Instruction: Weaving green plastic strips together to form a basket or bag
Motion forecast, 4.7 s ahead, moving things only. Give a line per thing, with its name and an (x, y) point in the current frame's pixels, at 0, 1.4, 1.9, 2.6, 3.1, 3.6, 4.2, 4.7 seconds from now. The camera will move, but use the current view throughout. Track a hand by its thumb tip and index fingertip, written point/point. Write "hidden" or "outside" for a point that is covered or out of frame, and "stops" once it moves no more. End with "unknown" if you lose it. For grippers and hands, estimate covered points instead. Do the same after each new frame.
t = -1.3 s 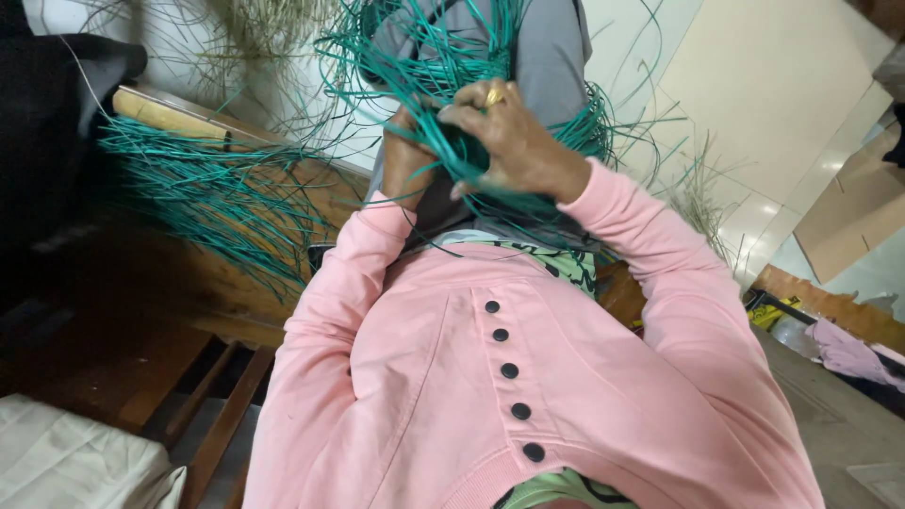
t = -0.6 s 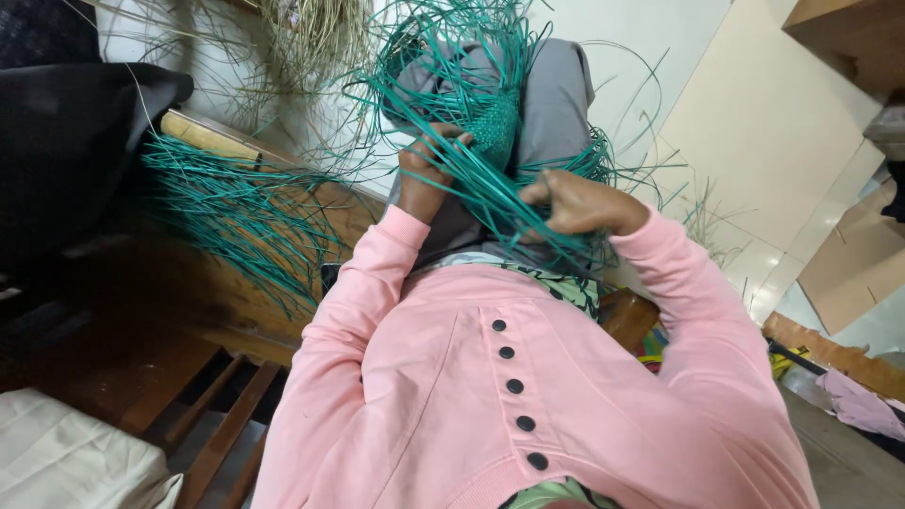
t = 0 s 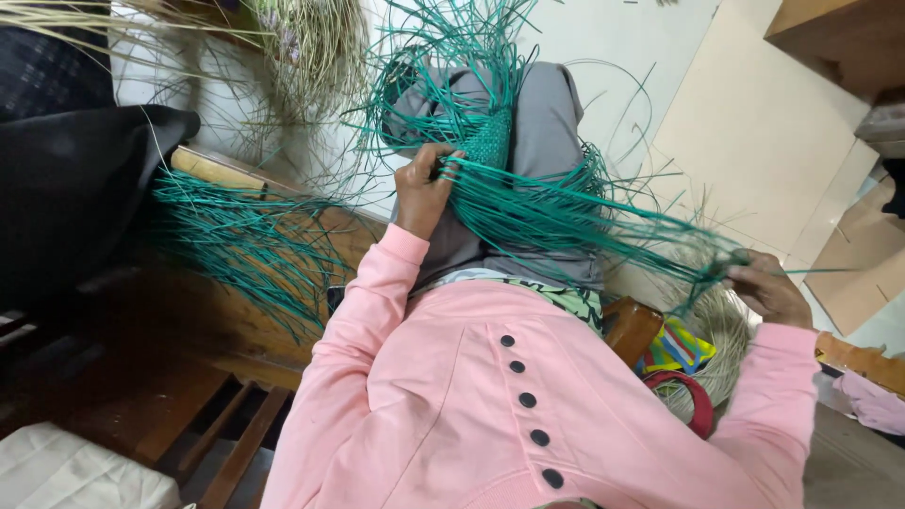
left hand: (458, 161)/(454, 154) (483, 173)/(476, 156) (299, 70)/(306, 74) (474, 191)/(470, 202) (492, 196)/(485, 198) (457, 173)/(450, 168) (460, 184)/(450, 180) (452, 179)/(447, 176)
right hand: (728, 274)/(720, 260) (495, 190)/(509, 197) (497, 195)/(511, 206) (495, 209)/(501, 222) (492, 230)/(502, 242) (483, 182)/(485, 180) (470, 182)/(468, 168) (641, 87)/(623, 87)

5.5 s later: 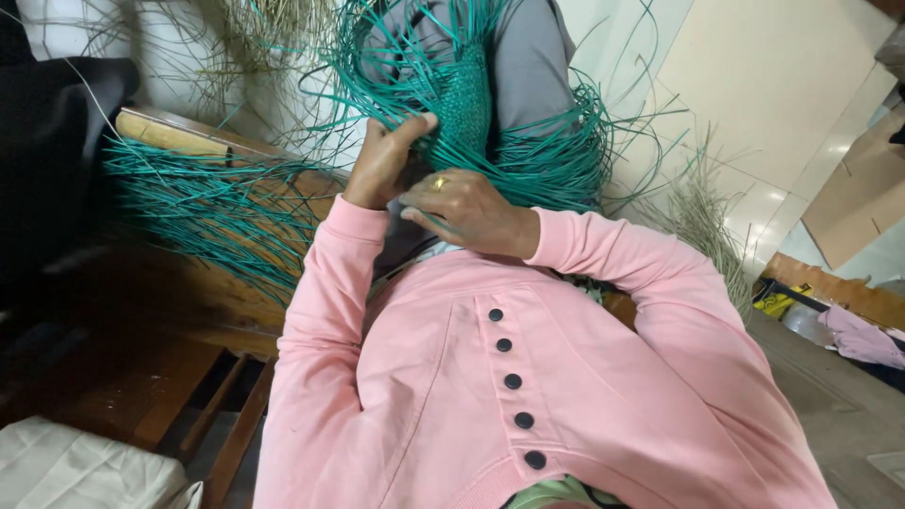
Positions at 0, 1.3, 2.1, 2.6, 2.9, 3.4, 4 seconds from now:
left hand: (439, 120)/(432, 132) (442, 157)/(444, 164) (445, 157)/(449, 162) (444, 154)/(445, 160) (447, 154)/(449, 162) (432, 156)/(425, 149) (435, 154)/(434, 158)
right hand: (405, 211)/(406, 207) (486, 132)/(490, 138) (504, 114)/(492, 138) (452, 124)/(449, 111) (453, 142)/(449, 134) (439, 142)/(436, 137) (456, 158)/(448, 154)

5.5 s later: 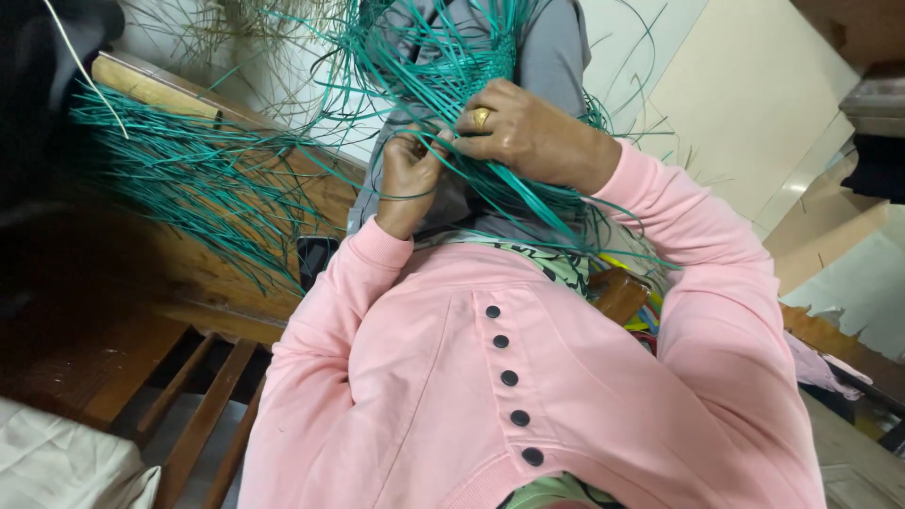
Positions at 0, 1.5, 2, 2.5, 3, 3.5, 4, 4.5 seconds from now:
left hand: (448, 136)/(450, 143) (452, 134)/(454, 136) (442, 123)/(446, 126) (447, 131)/(450, 121) (431, 128)/(443, 122) (451, 125)/(447, 119) (450, 108)/(443, 105) (460, 108)/(449, 99)
right hand: (474, 150)/(448, 140) (461, 114)/(455, 106) (484, 143)/(466, 133) (442, 78)/(448, 63) (476, 127)/(479, 124) (454, 102)/(462, 90) (486, 159)/(501, 151) (433, 137)/(444, 91)

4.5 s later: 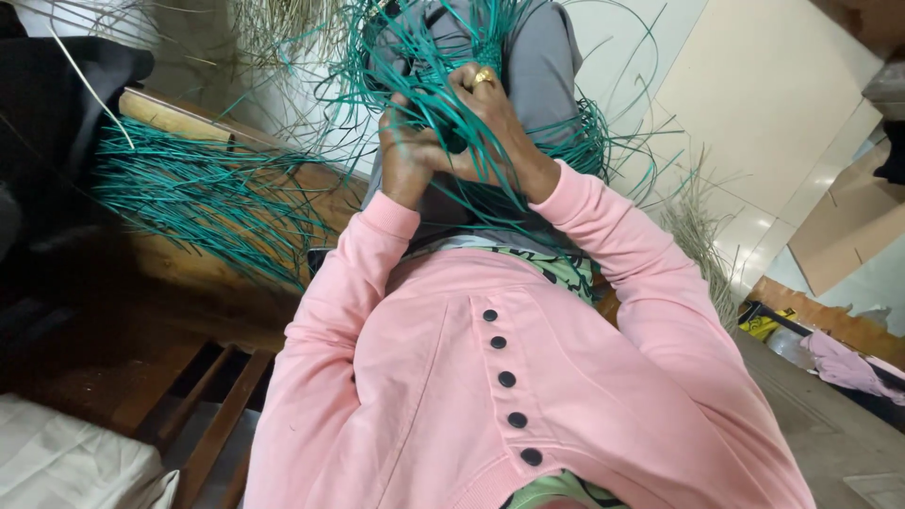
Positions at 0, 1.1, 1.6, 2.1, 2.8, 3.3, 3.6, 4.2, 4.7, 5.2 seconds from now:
partly woven green strip basket: (460, 93) (464, 102) (471, 112) (469, 109) (468, 111) (473, 121) (479, 111) (481, 104) (470, 99) (466, 102)
left hand: (453, 120)/(441, 112) (409, 64)/(403, 73) outside/(238, 9) (417, 173)/(424, 159) (456, 154)/(447, 163) (462, 142)/(457, 147) (458, 138)/(444, 158) (455, 115)/(442, 124) (414, 155)/(417, 151) (429, 148)/(430, 157)
right hand: (425, 148)/(433, 104) (701, 145)/(725, 74) (640, 217)/(636, 213) (629, 125)/(651, 95) (488, 129)/(481, 119) (474, 127)/(473, 126) (378, 232)/(381, 225) (308, 347)/(259, 360) (486, 107)/(499, 135) (474, 146)/(488, 160)

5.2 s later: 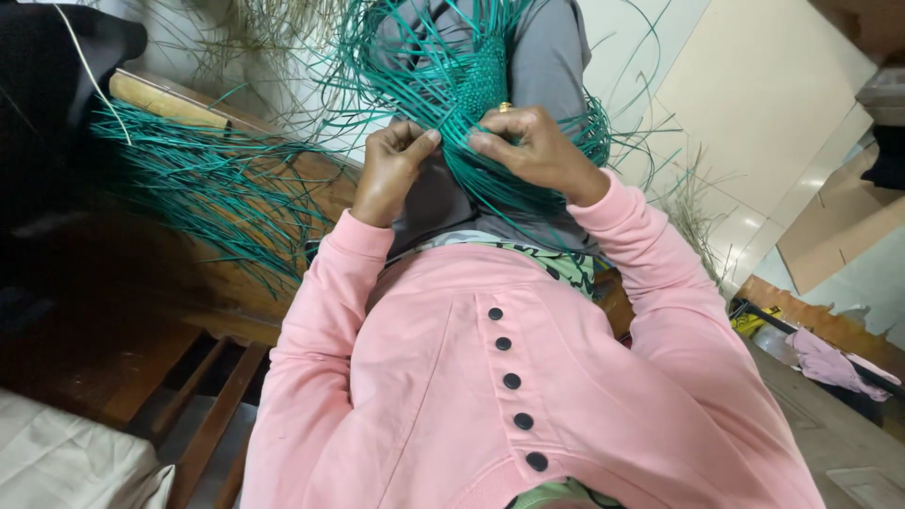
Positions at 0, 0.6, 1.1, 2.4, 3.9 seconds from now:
left hand: (433, 138)/(434, 147) (440, 143)/(446, 153) (432, 137)/(426, 140) (449, 142)/(453, 133) (443, 128)/(448, 126)
right hand: (480, 137)/(494, 152) (476, 120)/(448, 117) (480, 129)/(442, 121) (431, 114)/(440, 103) (457, 133)/(454, 122)

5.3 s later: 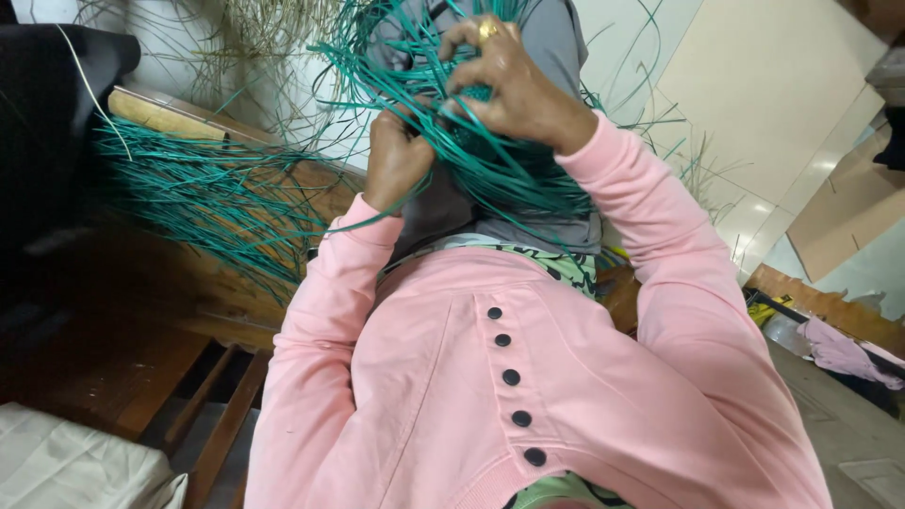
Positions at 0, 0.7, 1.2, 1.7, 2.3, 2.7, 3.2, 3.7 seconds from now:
left hand: (442, 123)/(446, 114) (438, 126)/(444, 105) (433, 111)/(440, 102) (444, 102)/(438, 93) (450, 95)/(442, 93) (437, 77)/(427, 81) outside (439, 79)/(424, 30)
right hand: (457, 107)/(457, 100) (446, 92)/(463, 86) (476, 154)/(445, 102) (435, 167)/(441, 139) (605, 259)/(601, 239) (641, 238)/(639, 241) (634, 237)/(639, 249) (700, 178)/(721, 179)

